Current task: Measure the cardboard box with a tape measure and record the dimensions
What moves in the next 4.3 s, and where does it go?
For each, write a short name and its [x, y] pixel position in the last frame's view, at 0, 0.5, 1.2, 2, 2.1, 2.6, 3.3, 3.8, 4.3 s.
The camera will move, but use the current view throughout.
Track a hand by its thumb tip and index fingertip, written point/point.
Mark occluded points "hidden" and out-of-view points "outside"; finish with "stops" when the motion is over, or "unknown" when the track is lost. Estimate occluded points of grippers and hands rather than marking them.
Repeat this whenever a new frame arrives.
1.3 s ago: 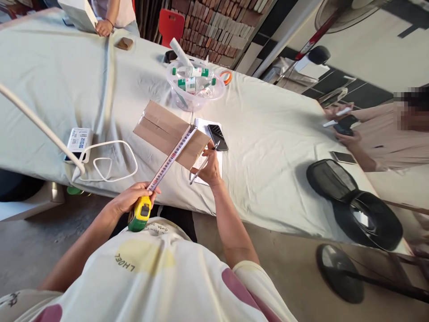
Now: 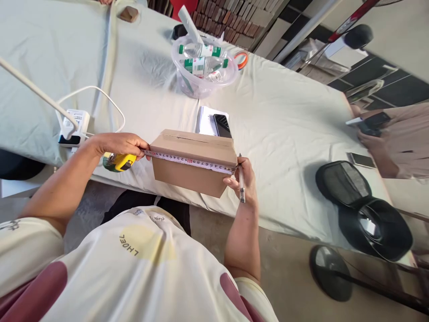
brown cardboard box: [193, 162] [197, 131] [180, 89] [171, 96] stops
yellow and green tape measure: [120, 161] [153, 195] [151, 183] [197, 157] [201, 155] stops
pen with black cap: [241, 182] [230, 165] [202, 131] [233, 146] stops
left hand: [143, 159]/[147, 162] [169, 178]/[169, 179] [162, 164]/[163, 165] [204, 144]/[209, 141] [207, 141]/[212, 139] stops
right hand: [223, 178]/[231, 165] [223, 152]/[227, 155] [191, 117]/[201, 117] [222, 135]/[220, 138] [221, 136]/[219, 141] stops

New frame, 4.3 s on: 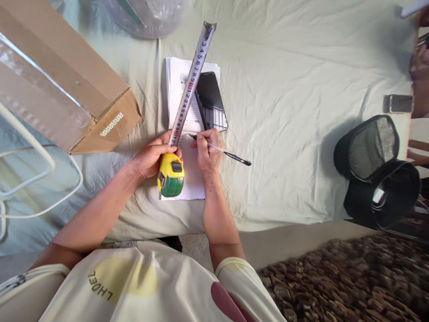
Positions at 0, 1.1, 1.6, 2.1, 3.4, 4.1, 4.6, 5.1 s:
brown cardboard box: [59, 80] [59, 80] [59, 80] [59, 80] [59, 80] [59, 80] [59, 80] [66, 95]
yellow and green tape measure: [172, 175] [170, 175] [170, 175] [170, 175] [170, 175] [170, 176] [165, 200] [69, 301]
pen with black cap: [220, 149] [221, 150] [221, 151] [221, 151] [222, 150] [234, 153] [246, 161] [141, 160]
left hand: [178, 150]/[184, 132] [178, 150]/[185, 132] [178, 151]/[185, 132] [178, 151]/[185, 131] [178, 151]/[185, 132] [177, 152]/[184, 135] [180, 179]/[184, 171] [80, 265]/[85, 256]
right hand: [201, 133]/[199, 142] [203, 133]/[200, 142] [202, 133]/[200, 142] [204, 133]/[201, 142] [205, 134]/[203, 142] [219, 133]/[213, 140] [240, 133]/[229, 133] [97, 163]/[134, 101]

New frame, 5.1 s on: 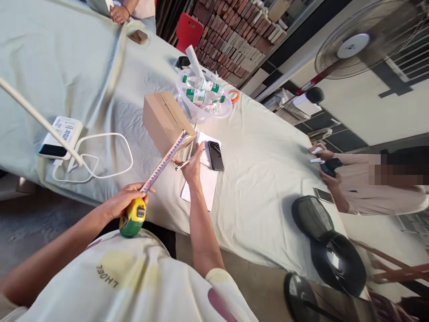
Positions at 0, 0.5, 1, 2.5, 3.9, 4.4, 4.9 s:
brown cardboard box: [168, 126] [161, 130] [160, 139] [184, 179] [162, 116] stops
yellow and green tape measure: [133, 217] [108, 225] [110, 228] [103, 186] [165, 200] [198, 184] [200, 181]
pen with black cap: [188, 162] [181, 162] [185, 180] [237, 201] [221, 173] [227, 177] [225, 177]
left hand: [150, 196]/[153, 193] [128, 202]/[132, 195] [131, 206]/[137, 202] [132, 182]/[134, 180] [179, 184]/[177, 182] [206, 170]/[208, 167] [206, 167]/[206, 164]
right hand: [173, 153]/[194, 137] [162, 162]/[196, 138] [169, 179]/[198, 150] [219, 189]/[220, 163] [219, 163]/[218, 152] [220, 164]/[215, 165] [215, 166]/[212, 167]

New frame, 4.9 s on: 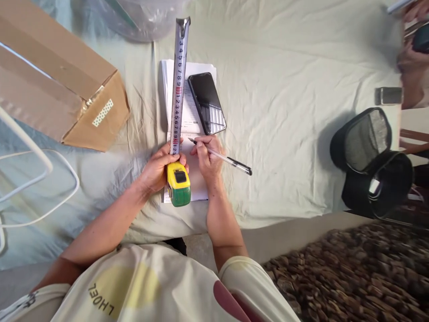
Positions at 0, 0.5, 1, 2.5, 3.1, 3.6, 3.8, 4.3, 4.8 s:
yellow and green tape measure: [178, 183] [178, 184] [178, 185] [179, 185] [179, 185] [179, 185] [179, 185] [179, 185] [173, 229]
pen with black cap: [220, 156] [219, 153] [219, 153] [220, 153] [221, 154] [224, 155] [222, 154] [223, 155] [288, 246]
left hand: [181, 157]/[183, 141] [180, 156]/[181, 135] [180, 157]/[181, 135] [181, 157]/[182, 134] [181, 157]/[182, 135] [181, 157]/[182, 134] [181, 158]/[182, 134] [181, 158]/[182, 135] [187, 207]/[194, 190]
right hand: [200, 141]/[195, 142] [198, 140]/[193, 142] [198, 140]/[193, 142] [200, 140]/[195, 142] [202, 140]/[196, 143] [205, 140]/[199, 143] [203, 139]/[197, 143] [206, 140]/[200, 144] [272, 208]/[249, 177]

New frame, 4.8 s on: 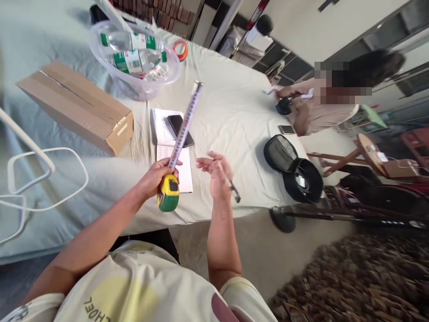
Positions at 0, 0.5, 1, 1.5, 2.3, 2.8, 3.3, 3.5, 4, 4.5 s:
brown cardboard box: [77, 106] [77, 106] [104, 118] [104, 123] [118, 132] [152, 171] [165, 191] [166, 183] [137, 133] [110, 107]
yellow and green tape measure: [168, 192] [117, 283] [46, 307] outside [63, 302] [24, 273] [13, 252] [20, 256] [103, 266] [89, 256]
pen with black cap: [230, 183] [168, 225] [134, 155] [130, 154] [163, 171] [209, 195] [215, 209] [214, 204] [182, 171] [142, 150]
left hand: [176, 173]/[179, 166] [137, 249]/[140, 245] [62, 261]/[69, 257] [41, 267]/[51, 266] [91, 257]/[96, 257] [72, 237]/[80, 236] [65, 229]/[81, 223] [70, 232]/[84, 227] [114, 232]/[123, 225] [96, 224]/[103, 218]
right hand: [215, 160]/[207, 155] [142, 208]/[135, 210] [109, 159]/[137, 142] [111, 163]/[130, 148] [141, 179]/[160, 161] [186, 196]/[198, 177] [198, 211]/[203, 192] [196, 205]/[202, 189] [164, 165]/[179, 162] [125, 148]/[145, 140]

